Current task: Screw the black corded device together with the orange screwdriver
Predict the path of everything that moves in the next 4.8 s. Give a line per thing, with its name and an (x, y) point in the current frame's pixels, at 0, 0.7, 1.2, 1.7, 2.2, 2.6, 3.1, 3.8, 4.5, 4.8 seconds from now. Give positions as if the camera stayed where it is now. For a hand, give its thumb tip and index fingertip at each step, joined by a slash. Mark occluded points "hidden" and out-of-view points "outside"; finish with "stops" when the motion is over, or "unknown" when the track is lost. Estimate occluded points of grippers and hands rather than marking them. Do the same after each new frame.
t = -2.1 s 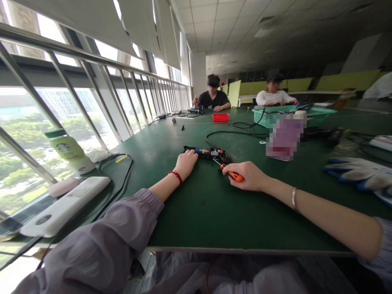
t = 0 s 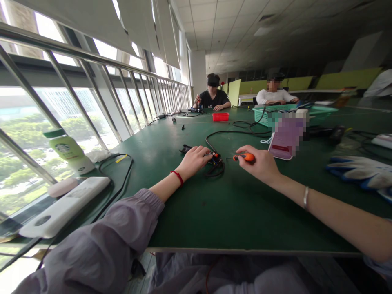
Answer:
left hand: (209, 159)/(213, 157) (209, 162)/(202, 153) (208, 162)/(203, 153) (211, 166)/(206, 157) stops
right hand: (239, 158)/(237, 155) (241, 160)/(238, 157) (240, 159)/(237, 158) (245, 155)/(246, 147) (244, 153)/(244, 150) (244, 154)/(245, 144) (244, 156)/(245, 146) (242, 158)/(244, 144) (242, 155)/(243, 147) (243, 157)/(245, 141)

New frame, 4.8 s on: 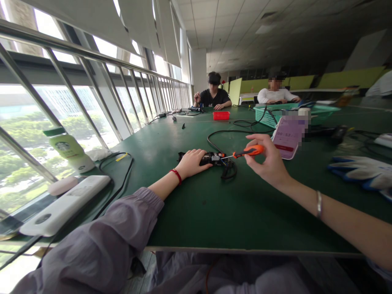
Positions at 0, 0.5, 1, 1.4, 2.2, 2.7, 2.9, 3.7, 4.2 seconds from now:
right hand: (244, 157)/(246, 141) (244, 156)/(247, 139) (241, 157)/(244, 142) (242, 156)/(247, 139) (243, 158)/(244, 142) (242, 157)/(246, 138) (243, 156)/(244, 148) stops

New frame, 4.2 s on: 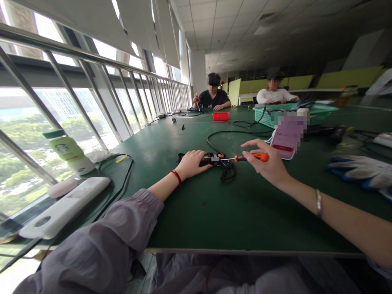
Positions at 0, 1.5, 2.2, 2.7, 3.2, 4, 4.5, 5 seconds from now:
orange screwdriver: (248, 158) (243, 152) (247, 158) (247, 158) (248, 158) (231, 175) stops
black corded device: (203, 158) (203, 159) (203, 158) (203, 158) (203, 159) (175, 151) (147, 153) (140, 151)
left hand: (212, 166)/(207, 157) (212, 166)/(206, 157) (212, 166)/(207, 157) (212, 166)/(206, 157) (209, 161)/(207, 157) (181, 153)/(176, 153) (154, 152)/(147, 150) (149, 149)/(143, 145)
right hand: (243, 155)/(243, 148) (243, 157)/(249, 135) (241, 157)/(242, 147) (242, 156)/(242, 149) (243, 156)/(244, 147) (230, 187)/(221, 178) stops

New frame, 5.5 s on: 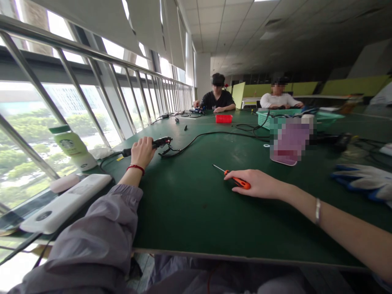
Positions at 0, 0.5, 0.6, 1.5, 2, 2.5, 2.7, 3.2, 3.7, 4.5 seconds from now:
orange screwdriver: (235, 178) (235, 178) (235, 171) (242, 160) (242, 160) (243, 159) (245, 160) (232, 155) stops
black corded device: (147, 147) (157, 142) (167, 143) (221, 162) (221, 163) (221, 163) (221, 163) (214, 155) stops
small black screw: hidden hidden hidden (170, 155) (170, 154) (181, 161) hidden hidden hidden hidden
left hand: (155, 148)/(152, 142) (164, 145)/(163, 139) (173, 147)/(173, 140) (158, 154)/(164, 150) (166, 155)/(171, 155) (178, 159)/(180, 162) (193, 168)/(196, 170) (208, 170)/(211, 170) (212, 155)/(217, 156) (216, 157)/(220, 157)
right hand: (234, 191)/(225, 182) (234, 187)/(226, 179) (234, 180)/(227, 173) (239, 173)/(236, 158) (241, 173)/(236, 159) (242, 173)/(237, 160) (241, 172)/(239, 160) (226, 164)/(228, 154) stops

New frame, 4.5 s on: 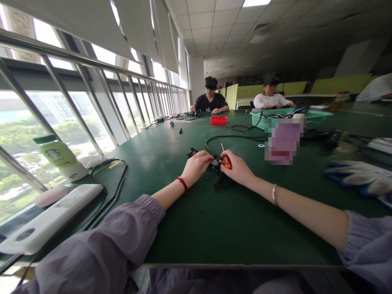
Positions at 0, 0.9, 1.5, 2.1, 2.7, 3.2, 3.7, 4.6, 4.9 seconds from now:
orange screwdriver: (226, 158) (225, 159) (225, 159) (228, 154) (238, 150) (236, 150) (224, 139) stops
left hand: (210, 160)/(215, 160) (208, 176)/(213, 178) (215, 163)/(218, 163) (212, 167)/(212, 153) (213, 166)/(207, 159) stops
right hand: (222, 166)/(221, 158) (222, 167)/(220, 159) (222, 167)/(220, 159) (226, 159)/(226, 153) (237, 143)/(240, 149) (233, 143)/(236, 152) (221, 134)/(226, 139) (223, 137)/(231, 140) (227, 142)/(223, 133)

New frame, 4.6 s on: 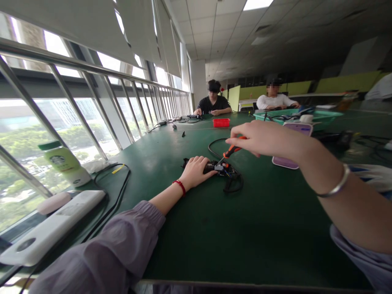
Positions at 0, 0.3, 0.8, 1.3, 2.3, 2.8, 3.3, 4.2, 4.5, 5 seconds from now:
orange screwdriver: (232, 149) (230, 147) (235, 154) (229, 144) (226, 147) (225, 144) (231, 151) (233, 149) (232, 151) (230, 151)
right hand: (229, 142)/(237, 145) (233, 148)/(228, 138) (238, 158)/(237, 151) (223, 135)/(235, 142) (220, 134)/(231, 146) (215, 132)/(230, 144) (230, 142)/(237, 148) (233, 150)/(227, 143) (225, 144)/(235, 152) (229, 147)/(230, 150)

